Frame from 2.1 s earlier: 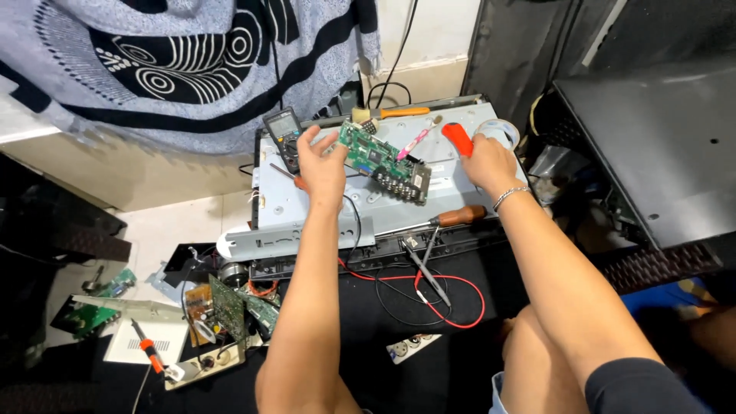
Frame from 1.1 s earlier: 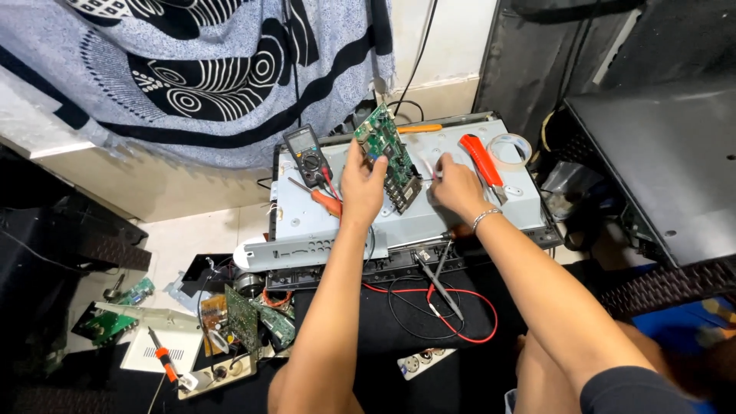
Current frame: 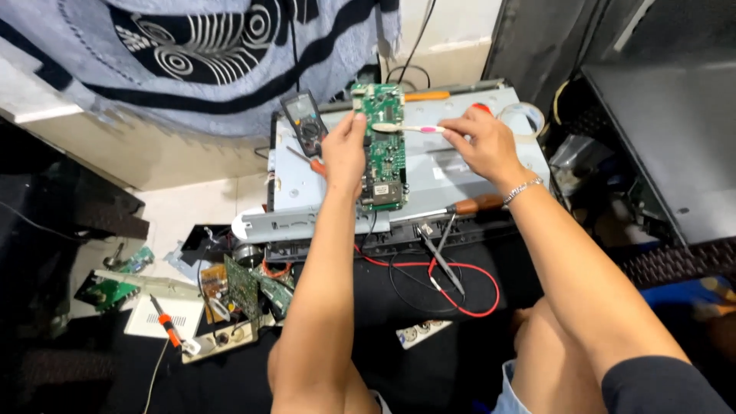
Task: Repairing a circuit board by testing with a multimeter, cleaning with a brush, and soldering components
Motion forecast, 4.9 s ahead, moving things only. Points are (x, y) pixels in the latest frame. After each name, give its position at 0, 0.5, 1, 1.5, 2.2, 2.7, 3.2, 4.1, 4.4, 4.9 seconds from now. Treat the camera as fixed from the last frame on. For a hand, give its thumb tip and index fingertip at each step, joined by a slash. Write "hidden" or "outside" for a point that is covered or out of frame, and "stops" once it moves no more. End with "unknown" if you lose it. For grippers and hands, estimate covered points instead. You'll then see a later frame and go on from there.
green circuit board: (381, 146) (340, 130) (334, 130) (361, 137) (339, 118) (415, 85) (349, 114) (375, 126) (383, 129) (378, 134)
pink and white toothbrush: (425, 130) (447, 103) (447, 143) (440, 148) (451, 150) (447, 148) (444, 147) (424, 116) (416, 125) (447, 186)
left hand: (362, 116)/(356, 109) (313, 110)/(311, 99) (289, 118)/(311, 116) (324, 117)/(342, 115) (287, 113)/(320, 103) (329, 114)/(338, 102) (315, 107)/(321, 109) (356, 123)/(355, 123) (362, 123)/(361, 124) (359, 129)/(367, 134)
right hand: (445, 134)/(441, 129) (467, 113)/(465, 109) (466, 153)/(464, 150) (461, 159)/(459, 155) (388, 148)/(381, 148) (446, 111)/(438, 112) (450, 156)/(453, 145) (438, 127)/(436, 120) (435, 131)/(432, 127) (481, 128)/(484, 137)

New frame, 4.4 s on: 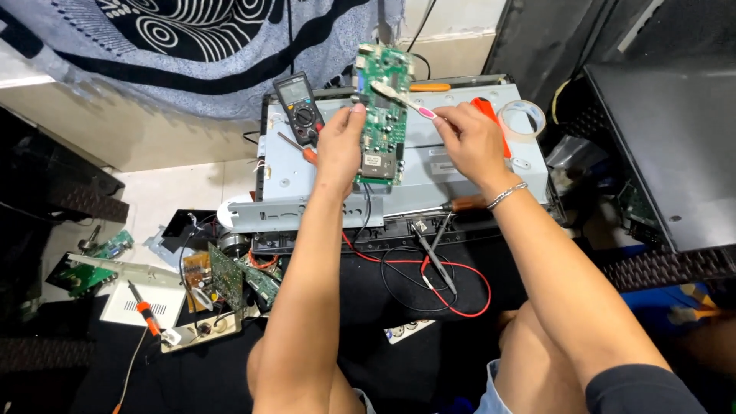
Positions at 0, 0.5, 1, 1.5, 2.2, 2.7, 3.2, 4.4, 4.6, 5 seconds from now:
green circuit board: (383, 115) (378, 120) (395, 141) (386, 142) (399, 161) (400, 176) stops
pink and white toothbrush: (421, 110) (449, 175) (449, 175) (443, 155) (444, 172) stops
large orange soldering iron: hidden hidden hidden hidden hidden hidden hidden (581, 213) (621, 187) (609, 119)
left hand: (363, 106)/(361, 108) (360, 113)/(367, 119) (383, 130)/(385, 142) (375, 131)/(375, 145) (390, 150)/(381, 159) (377, 143)/(351, 137) (363, 135)/(360, 121) (312, 186)/(313, 178) (313, 184)/(311, 178) (363, 184)/(358, 176)
right hand: (437, 119)/(434, 116) (482, 120)/(484, 129) (483, 148)/(486, 144) (456, 164)/(464, 165) (590, 144)/(588, 155) (572, 187)/(568, 190) (530, 239)/(522, 242) (602, 212)/(591, 205) (648, 189)/(633, 179) (633, 126)/(620, 118)

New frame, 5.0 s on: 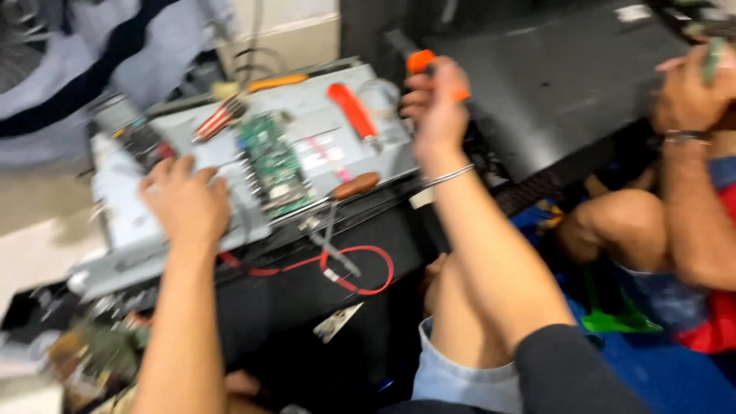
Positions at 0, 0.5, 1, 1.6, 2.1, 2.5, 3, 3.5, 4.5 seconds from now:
large orange soldering iron: (428, 67) (360, 95) (327, 96) (260, 139) (259, 140) (301, 113) (339, 127) (324, 143) (318, 145)
left hand: (222, 182)/(215, 174) (224, 186)/(219, 187) (189, 176)/(192, 184) (262, 165)/(257, 164) (256, 166)/(256, 168) (227, 164)/(226, 165) (237, 177)/(237, 179) (241, 178)/(243, 181) (234, 178)/(240, 180)
right hand: (446, 70)/(437, 64) (355, 105)/(353, 85) (316, 124)/(318, 93) (263, 160)/(250, 139) (265, 157)/(253, 137) (300, 124)/(296, 112) (351, 111)/(345, 119) (325, 128)/(323, 134) (318, 132)/(315, 138)

